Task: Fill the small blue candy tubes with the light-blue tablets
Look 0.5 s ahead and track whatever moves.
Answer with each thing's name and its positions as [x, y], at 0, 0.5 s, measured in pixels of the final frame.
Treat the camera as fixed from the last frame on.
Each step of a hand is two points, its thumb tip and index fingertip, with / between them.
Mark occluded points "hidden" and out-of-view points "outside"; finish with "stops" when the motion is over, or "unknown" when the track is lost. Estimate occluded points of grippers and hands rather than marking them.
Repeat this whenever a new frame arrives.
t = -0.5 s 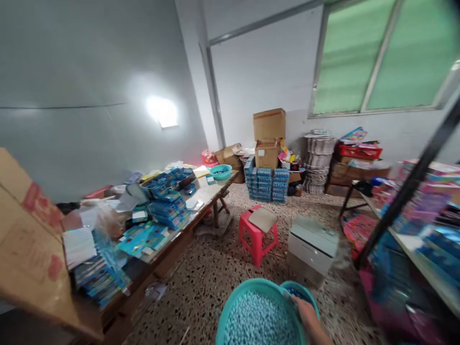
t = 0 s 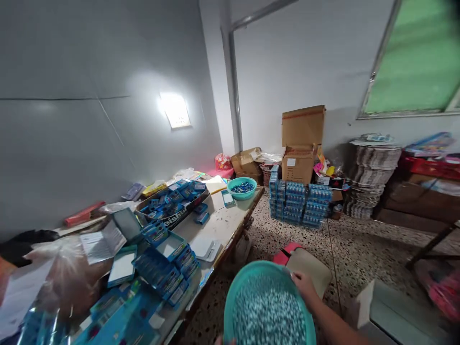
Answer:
teal basin of light-blue tablets: [268, 314] [226, 217]
right hand: [290, 275]/[291, 281] [239, 197]/[239, 200]

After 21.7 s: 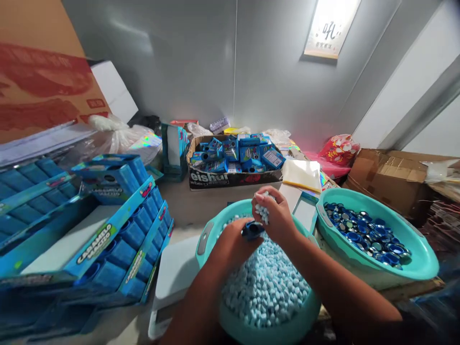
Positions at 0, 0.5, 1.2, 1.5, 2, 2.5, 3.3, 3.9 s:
handful of light-blue tablets: [262, 211] [263, 218] [256, 219] [254, 221] [254, 225] [256, 225] [265, 226] hidden
left hand: [257, 238]/[259, 237] [259, 241]/[259, 236] [257, 244]/[258, 237] [258, 243]/[260, 232] [259, 241]/[261, 225] [261, 241]/[262, 223] [264, 239]/[262, 220] [257, 228]/[259, 222]
right hand: [255, 195]/[257, 197] [259, 200]/[263, 203] [257, 206]/[261, 210] [257, 206]/[259, 211] [259, 210]/[255, 214] [261, 213]/[254, 211] [268, 204]/[253, 214] [254, 217]/[242, 230]

